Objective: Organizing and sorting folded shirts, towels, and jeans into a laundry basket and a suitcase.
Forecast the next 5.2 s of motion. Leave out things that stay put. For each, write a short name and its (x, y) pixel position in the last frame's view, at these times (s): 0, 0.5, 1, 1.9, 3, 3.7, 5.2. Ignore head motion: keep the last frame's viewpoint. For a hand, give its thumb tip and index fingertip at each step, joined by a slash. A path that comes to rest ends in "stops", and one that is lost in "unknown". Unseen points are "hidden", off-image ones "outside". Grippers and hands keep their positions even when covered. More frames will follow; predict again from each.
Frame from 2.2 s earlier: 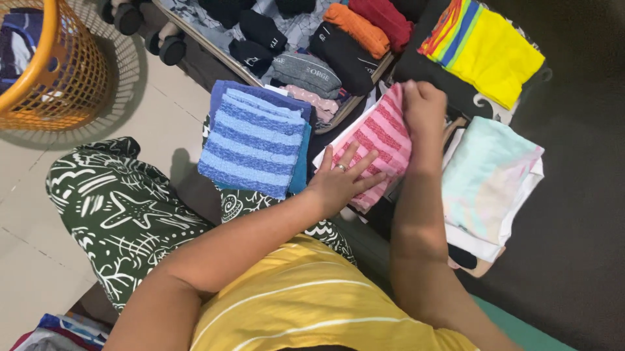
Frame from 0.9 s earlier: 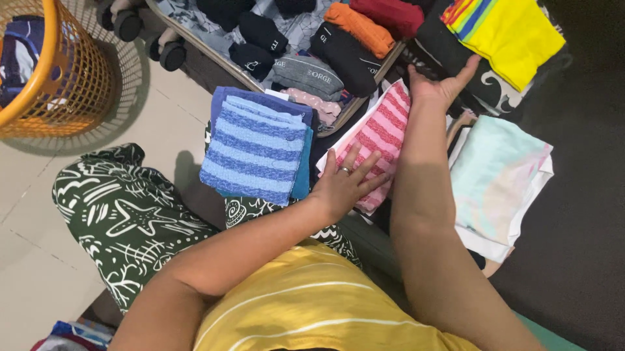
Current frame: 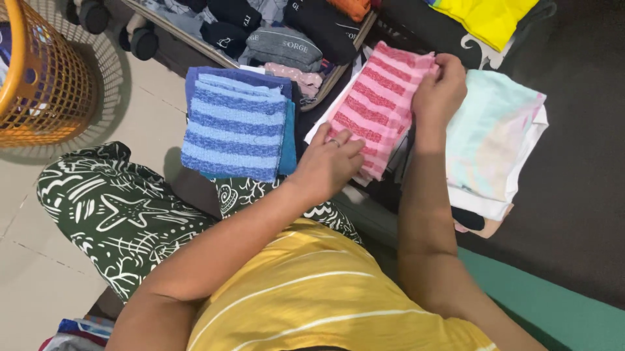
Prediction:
pink striped towel: (379, 105) (354, 115) (311, 131) (311, 131) (311, 131) hidden hidden
blue striped towel: (235, 128) (235, 128) (238, 121) (352, 51) (369, 109) (373, 107) (339, 167)
teal towel: (289, 141) (289, 141) (289, 141) (289, 141) (289, 141) (289, 141) (250, 136)
left hand: (349, 167)/(351, 165) (343, 171)/(364, 148) (204, 113)/(183, 83) (332, 26)/(332, 5) (324, 134)/(338, 116) (332, 125)/(346, 105) (232, 172)/(230, 133)
right hand: (430, 73)/(431, 61) (380, 85)/(395, 66) (270, 114)/(278, 99) (419, 51)/(431, 34) (398, 71)/(415, 60) (414, 67)/(433, 61) (296, 150)/(286, 121)

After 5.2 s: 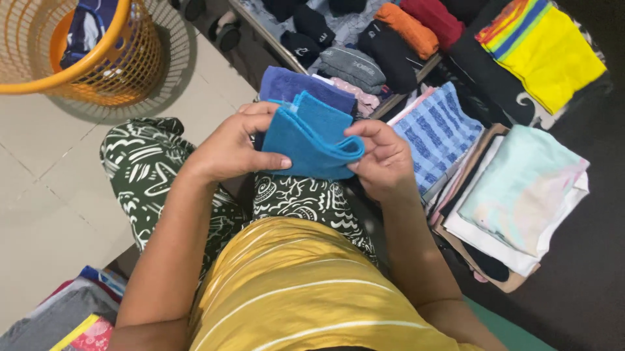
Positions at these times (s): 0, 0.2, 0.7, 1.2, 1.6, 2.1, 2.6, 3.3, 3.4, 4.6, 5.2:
teal towel: (311, 138) (392, 110) (462, 146) (434, 146) (438, 146) (432, 144) (427, 133) stops
indigo towel: (305, 86) (305, 86) (305, 86) (305, 86) (305, 86) (305, 86) (312, 122) (297, 139) (294, 137) (424, 136) (484, 118)
left hand: (287, 168)/(296, 132) (352, 115)/(364, 72) (378, 155)/(401, 151) (384, 153)/(395, 128) (371, 157)/(388, 143) (395, 205)/(413, 144) (300, 92)/(301, 75) (276, 157)/(277, 129) (275, 155)/(278, 120) (382, 140)/(383, 114) (390, 90)/(409, 51)
right hand: (351, 161)/(350, 133) (439, 126)/(456, 105) (453, 208)/(447, 192) (467, 123)/(481, 117) (481, 127)/(491, 118) (416, 116)/(440, 96) (354, 116)/(362, 103) (320, 190)/(321, 185) (346, 176)/(345, 182) (433, 120)/(425, 95) (564, 85)/(567, 91)

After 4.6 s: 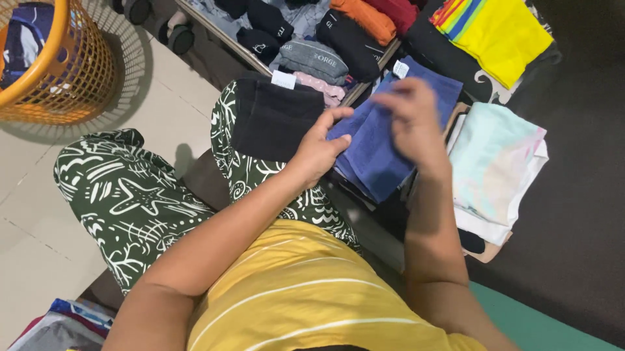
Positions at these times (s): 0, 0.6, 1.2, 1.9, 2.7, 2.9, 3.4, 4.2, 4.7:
indigo towel: (391, 132) (442, 113) (328, 134) (334, 138) (344, 79) (332, 70) (311, 129) (320, 121) (320, 131)
left hand: (351, 139)/(349, 112) (347, 90)/(364, 48) (265, 146)/(263, 121) (302, 141)/(291, 125) (245, 54)/(246, 27) (225, 75)/(234, 74) (255, 119)/(261, 93) (267, 94)/(249, 62) (294, 104)/(297, 71)
right hand: (399, 115)/(388, 90) (516, 74)/(519, 80) (394, 132)/(405, 127) (366, 134)/(370, 108) (445, 90)/(447, 73) (439, 123)/(437, 113) (385, 119)/(397, 121) (372, 140)/(396, 139) (375, 150)/(399, 142)

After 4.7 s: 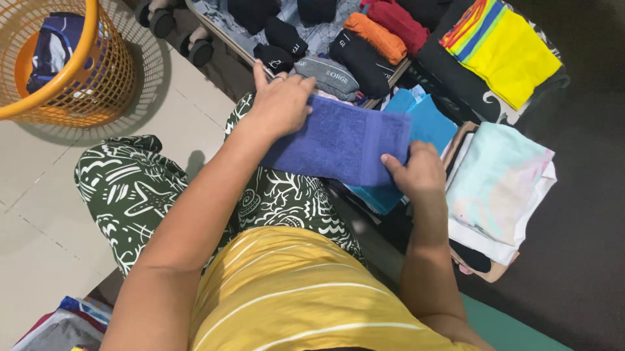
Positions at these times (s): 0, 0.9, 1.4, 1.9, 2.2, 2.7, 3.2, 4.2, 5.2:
indigo towel: (334, 138) (414, 124) (451, 123) (422, 139) (434, 135) (426, 141) (425, 137) (391, 136) (391, 136)
black towel: (295, 136) (295, 136) (295, 136) (295, 136) (295, 136) (295, 136) (295, 136) (292, 117) (278, 155)
left hand: (309, 111)/(313, 80) (331, 139)/(341, 115) (371, 156)/(376, 143) (362, 164)/(370, 132) (360, 172)/(392, 153) (372, 199)/(385, 197) (364, 200)/(383, 194) (318, 135)/(323, 118) (265, 170)/(257, 153)
right hand: (386, 160)/(410, 152) (488, 99)/(503, 73) (525, 93)/(545, 60) (468, 98)/(470, 88) (479, 93)/(482, 86) (467, 101)/(468, 94) (466, 96)/(469, 90) (373, 118)/(380, 110) (327, 177)/(311, 173)

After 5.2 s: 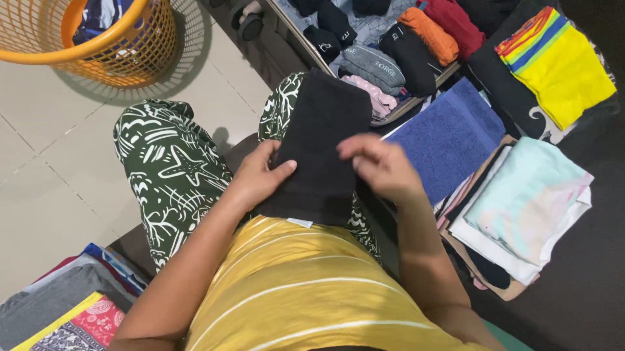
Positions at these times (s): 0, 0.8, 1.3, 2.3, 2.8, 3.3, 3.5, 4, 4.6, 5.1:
black towel: (317, 148) (324, 154) (330, 146) (445, 148) (441, 150) (447, 154) (441, 152) (423, 150) (446, 147) (446, 147)
left hand: (295, 162)/(289, 143) (302, 182)/(306, 176) (312, 167)/(322, 146) (407, 166)/(431, 145) (403, 199)/(427, 195) (403, 215)/(435, 205) (397, 224)/(444, 215) (394, 214)/(437, 200) (347, 129)/(349, 109) (300, 53)/(298, 46)
right hand: (357, 176)/(342, 170) (353, 210)/(351, 187) (380, 173)/(362, 170) (490, 136)/(518, 121) (494, 141)/(513, 126) (501, 150)/(519, 135) (483, 133)/(512, 116) (442, 127)/(464, 114) (312, 104)/(313, 85) (277, 31)/(279, 18)

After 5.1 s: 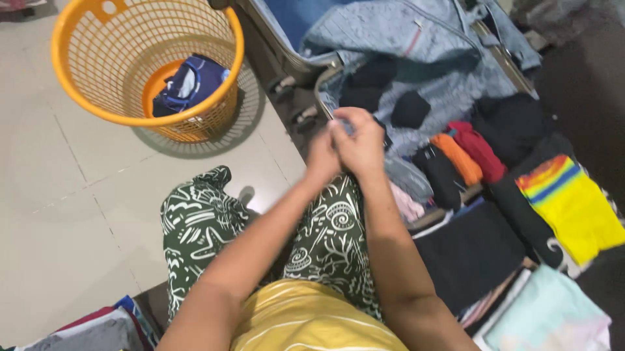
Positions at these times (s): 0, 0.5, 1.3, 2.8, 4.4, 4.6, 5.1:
gray suitcase divider flap: (395, 39) (394, 27) (392, 47) (406, 70) outside outside (353, 12)
folded blue jeans stack: (298, 15) (298, 15) (303, 9) (310, 23) (466, 49) (463, 97) (378, 137)
left hand: (346, 137)/(346, 130) (342, 28)/(298, 12) (346, 101)/(350, 80) (346, 127)/(352, 116) (273, 9)/(285, 12) outside/(235, 2) (226, 144)/(291, 118)
right hand: (334, 123)/(338, 113) (327, 134)/(333, 123) (324, 29)/(323, 29) (315, 54)/(330, 63) (505, 119)/(487, 79) (486, 152)/(485, 114) (395, 216)/(393, 179)

